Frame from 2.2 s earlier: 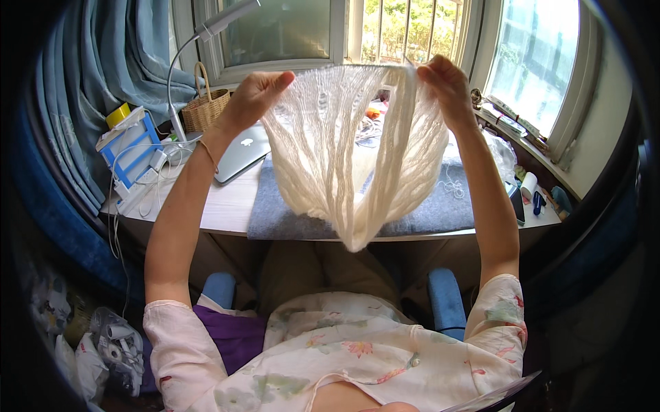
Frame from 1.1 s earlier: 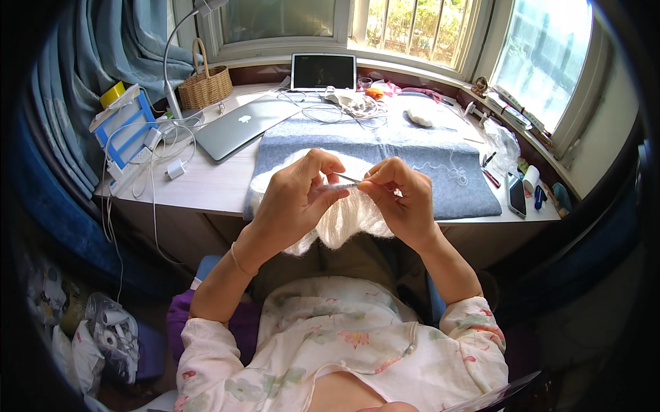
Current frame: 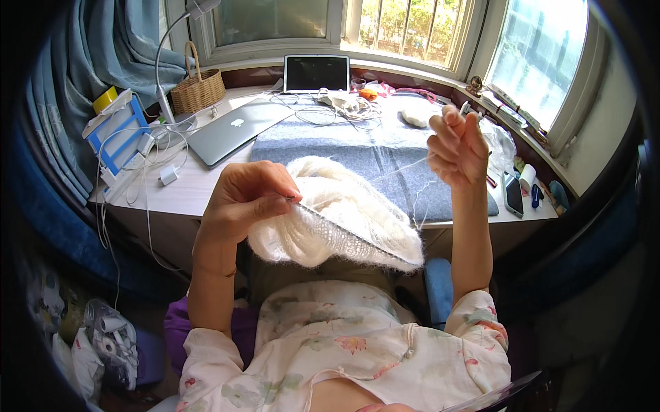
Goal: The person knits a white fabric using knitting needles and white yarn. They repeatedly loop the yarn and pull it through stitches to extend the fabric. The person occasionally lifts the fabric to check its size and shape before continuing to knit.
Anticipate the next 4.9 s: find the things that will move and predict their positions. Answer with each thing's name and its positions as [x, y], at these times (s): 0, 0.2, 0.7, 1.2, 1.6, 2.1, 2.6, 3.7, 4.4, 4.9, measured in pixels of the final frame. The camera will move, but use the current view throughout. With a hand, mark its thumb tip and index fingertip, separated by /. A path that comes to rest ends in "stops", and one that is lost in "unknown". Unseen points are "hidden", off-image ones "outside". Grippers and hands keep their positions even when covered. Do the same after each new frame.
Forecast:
white knitted fabric on needles: [332, 216] [333, 217] [328, 224] [332, 227] [328, 233] [340, 228] [342, 230] [350, 250] [338, 260] [350, 249]
left hand: [290, 207]/[291, 197] [284, 218]/[288, 209] [291, 234]/[296, 224] [292, 230]/[298, 222] [300, 219]/[308, 211] [302, 245]/[309, 236] [303, 246]/[310, 237] [331, 223]/[336, 202] [346, 235]/[354, 227] [336, 226]/[345, 213]
right hand: [474, 113]/[447, 115] [475, 91]/[449, 103] [442, 172]/[419, 253] [406, 169]/[396, 178] [324, 230]/[323, 185] [395, 157]/[389, 188] [434, 169]/[443, 222] [357, 236]/[366, 213] [349, 248]/[341, 196] [363, 240]/[368, 215]

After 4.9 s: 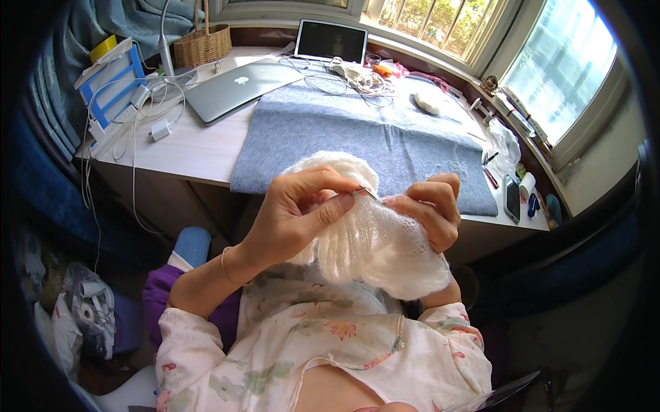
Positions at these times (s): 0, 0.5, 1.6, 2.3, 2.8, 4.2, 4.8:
white knitted fabric on needles: [363, 232] [362, 231] [365, 234] [365, 232] [367, 235] [361, 236] [352, 245]
left hand: [351, 204]/[362, 191] [350, 203]/[362, 195] [354, 211]/[367, 199] [349, 213]/[360, 204] [356, 228]/[358, 219] [351, 203]/[361, 193] [363, 222]/[371, 213]
right hand: [375, 223]/[387, 196] [370, 224]/[379, 194] [378, 211]/[390, 192] [380, 225]/[396, 205] [383, 230]/[395, 211] [377, 227]/[378, 193] [369, 234]/[363, 190]

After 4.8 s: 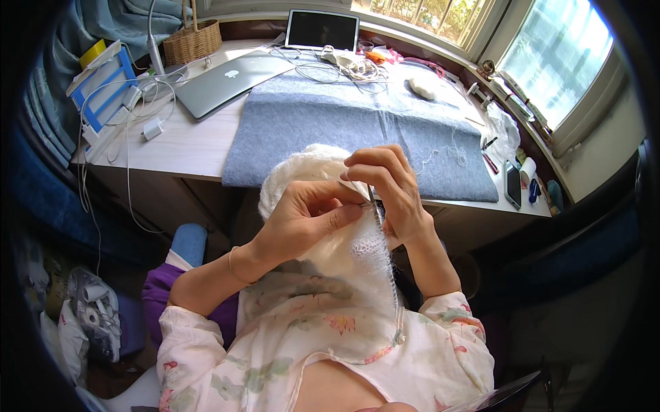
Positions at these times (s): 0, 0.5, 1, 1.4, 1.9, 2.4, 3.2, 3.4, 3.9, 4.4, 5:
white knitted fabric on needles: [345, 237] [356, 226] [351, 230] [355, 225] [359, 224] [359, 225] [352, 229] [357, 228] [359, 224] [351, 229] [359, 228]
left hand: [355, 213]/[364, 203] [340, 188]/[351, 175] [347, 195]/[353, 188] [338, 181]/[345, 172] [340, 190]/[348, 180] [341, 188]/[349, 178] [339, 185]/[346, 178] [334, 178]/[341, 169] [336, 180]/[345, 170] [343, 188]/[347, 185] [333, 181]/[339, 171]
right hand: [363, 225]/[355, 179] [367, 210]/[376, 189] [357, 205]/[365, 176] [365, 207]/[372, 179] [366, 200]/[384, 185] [371, 199]/[392, 187] [358, 205]/[362, 168] [363, 204]/[367, 180] [365, 202]/[380, 186] [350, 213]/[361, 176] [362, 207]/[366, 179]

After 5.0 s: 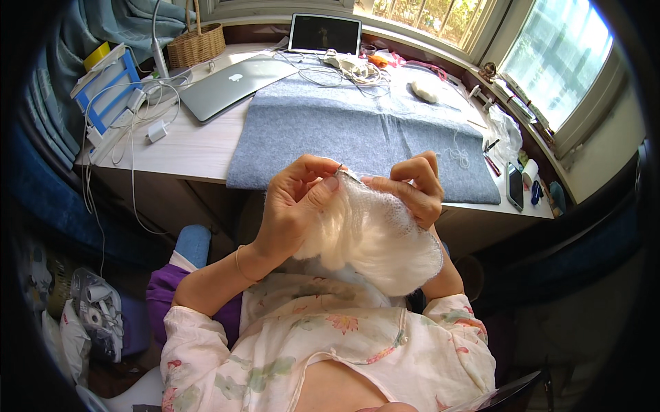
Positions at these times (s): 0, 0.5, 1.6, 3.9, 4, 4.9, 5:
left hand: [335, 183]/[342, 173] [336, 183]/[347, 170] [346, 196]/[356, 185] [334, 181]/[344, 171] [335, 182]/[344, 173] [343, 192]/[358, 178] [347, 196]/[361, 184]
right hand: [364, 208]/[367, 181] [369, 208]/[384, 191] [359, 208]/[369, 184] [373, 211]/[372, 181] [375, 205]/[376, 178] [374, 210]/[385, 191] [368, 208]/[381, 188]

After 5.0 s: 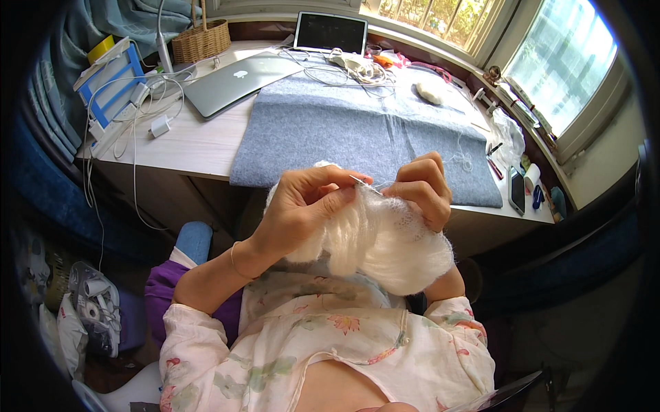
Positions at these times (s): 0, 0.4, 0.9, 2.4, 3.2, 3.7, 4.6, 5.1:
white knitted fabric on needles: [367, 232] [359, 237] [368, 234] [366, 231] [362, 239] [368, 237] [326, 186] [301, 85]
left hand: [352, 196]/[366, 184] [354, 198]/[365, 186] [355, 200]/[366, 188] [344, 181]/[353, 175] [359, 209]/[370, 196] [353, 194]/[367, 190] [203, 103]/[216, 99] outside
right hand: [373, 209]/[387, 189] [365, 209]/[371, 171] [372, 201]/[382, 182] [377, 204]/[379, 183] [374, 211]/[380, 181] [364, 216]/[378, 199] [460, 129]/[449, 128] [403, 235]/[402, 246]

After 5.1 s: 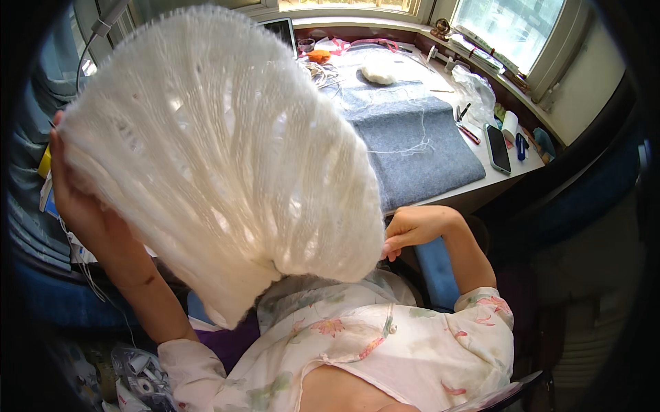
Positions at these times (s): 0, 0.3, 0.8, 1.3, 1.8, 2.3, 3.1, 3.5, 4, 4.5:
white knitted fabric on needles: [227, 154] [208, 68] [280, 147] [281, 152] [282, 156] [274, 155] [252, 141] [268, 148] [261, 144] [281, 155]
left hand: [59, 146]/[69, 117] [96, 51]/[105, 31] [283, 148]/[287, 148] [272, 160]/[276, 160] [265, 173]/[267, 173] [277, 159]/[281, 159] [252, 103]/[256, 101] [274, 129]/[278, 128] [265, 126]/[270, 125] [277, 182]/[281, 172]
right hand: [386, 253]/[389, 258] [407, 256]/[403, 256] [367, 98]/[363, 110] [359, 124]/[359, 131] [361, 137]/[359, 145] [392, 266]/[398, 280] [373, 259]/[379, 263] [369, 261]/[375, 264] [371, 263]/[375, 264] [401, 248]/[396, 243]

